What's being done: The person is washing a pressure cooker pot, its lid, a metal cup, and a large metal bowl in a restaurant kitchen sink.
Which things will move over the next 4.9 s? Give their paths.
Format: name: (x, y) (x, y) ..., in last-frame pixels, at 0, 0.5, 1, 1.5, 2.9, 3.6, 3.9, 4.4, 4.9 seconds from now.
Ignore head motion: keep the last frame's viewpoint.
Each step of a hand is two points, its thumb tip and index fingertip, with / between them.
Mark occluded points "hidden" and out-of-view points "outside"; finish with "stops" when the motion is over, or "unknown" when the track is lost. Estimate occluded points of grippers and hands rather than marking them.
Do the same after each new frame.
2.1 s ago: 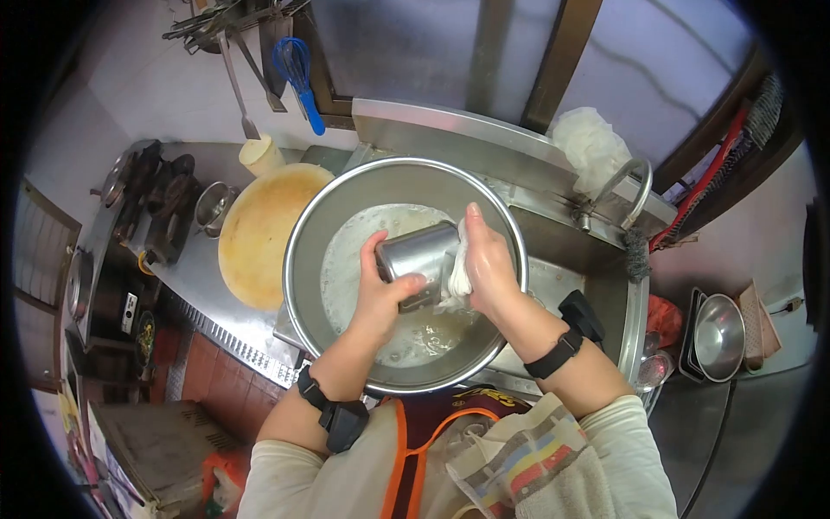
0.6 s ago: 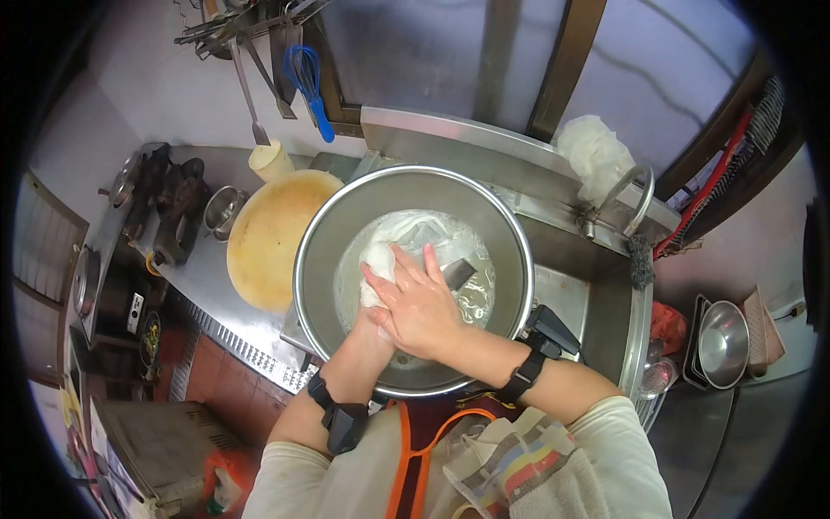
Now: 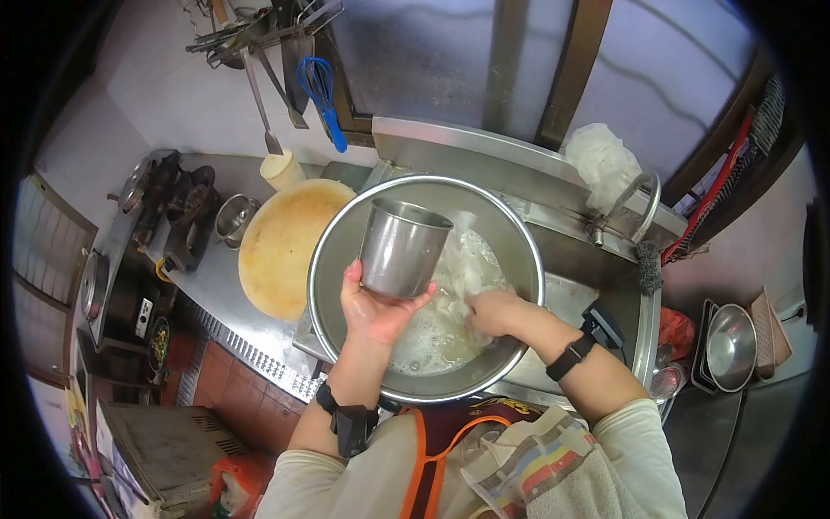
stainless steel cup: (403, 249) (431, 272) (434, 268) (456, 280) (429, 287) (445, 303) (417, 294) (375, 296) (373, 290)
white dishcloth: (463, 288) (473, 265) (489, 224) hidden (471, 317) (458, 250) (451, 317) hidden hidden
left hand: (353, 259)/(391, 243) (363, 268)/(404, 247) (377, 261)/(416, 247) (430, 303)/(420, 246) (387, 263)/(395, 246) (432, 309)/(428, 262) (410, 288)/(400, 259) (423, 297)/(416, 267) (394, 334)/(386, 324)
right hand: (468, 317)/(468, 299) (469, 320)/(454, 309) (497, 230)/(480, 186) (466, 255)/(456, 250) (463, 302)/(459, 294) (452, 276)/(452, 261) (445, 311)/(451, 292) (467, 352)/(441, 316) (474, 340)/(465, 326)

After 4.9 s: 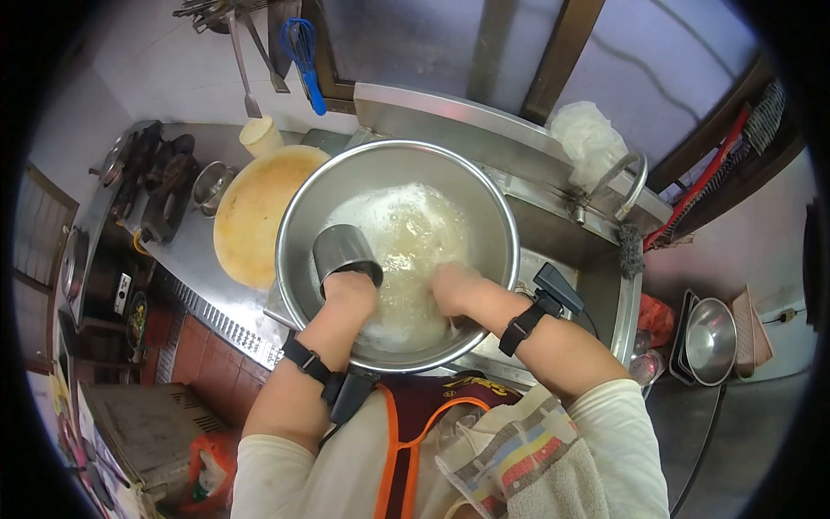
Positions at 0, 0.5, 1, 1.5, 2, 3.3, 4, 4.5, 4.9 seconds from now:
stainless steel cup: (345, 256) (338, 258) (366, 265) (393, 282) (414, 261) (500, 314) (547, 334) (556, 352) (569, 370)
white dishcloth: hidden hidden (445, 256) (410, 267) (449, 305) (537, 265) (589, 325) (593, 350) (601, 374)
large metal bowl: (398, 256) (398, 256) (398, 256) (398, 256) (398, 256) (398, 256) (401, 257) (410, 252) (477, 237)
left hand: (365, 301)/(358, 291) (369, 246)/(365, 255) (353, 282)/(353, 268) (380, 315)/(395, 271) (365, 299)/(388, 251) (274, 264)/(261, 252) (297, 284)/(305, 271) (307, 276)/(315, 245) (414, 265)/(426, 225)
right hand: (448, 310)/(439, 296) (444, 284)/(439, 262) (447, 249)/(442, 239) (405, 245)/(401, 237) (430, 252)/(414, 254) (528, 240)/(509, 242) (598, 293)/(587, 291) (606, 323)/(606, 326) (620, 347)/(615, 349)

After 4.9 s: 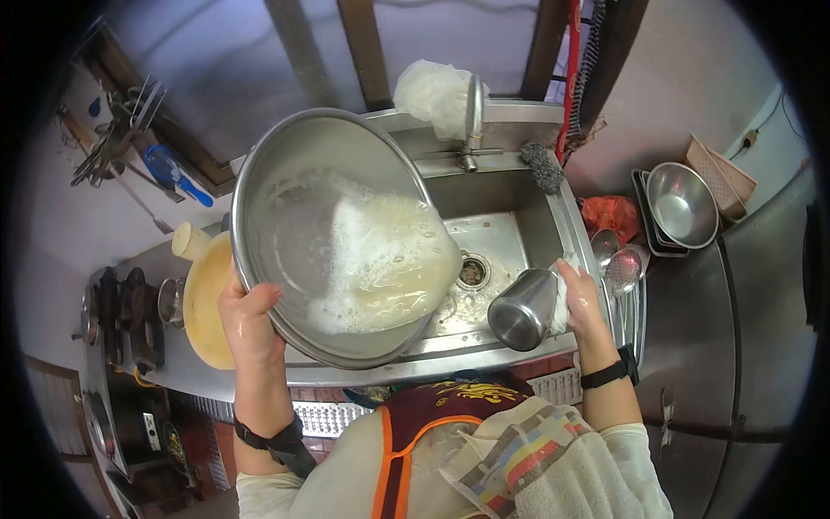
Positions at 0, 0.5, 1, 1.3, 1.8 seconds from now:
stainless steel cup: (525, 309) (532, 308) (526, 302) (524, 284) (575, 221)
white dishcloth: (560, 297) (566, 304) (559, 296) (557, 277) (613, 216)
large metal bowl: (340, 241) (395, 197) (418, 164) (412, 170) (444, 243)
left hand: (272, 293)/(272, 259) (355, 258)/(353, 229) (376, 251)/(376, 237) (366, 257)/(366, 233) (357, 255)/(349, 242)
right hand: (560, 262)/(567, 266) (570, 266)/(565, 268) (562, 260)/(559, 264) (563, 242)/(565, 248) (610, 175)/(602, 177)

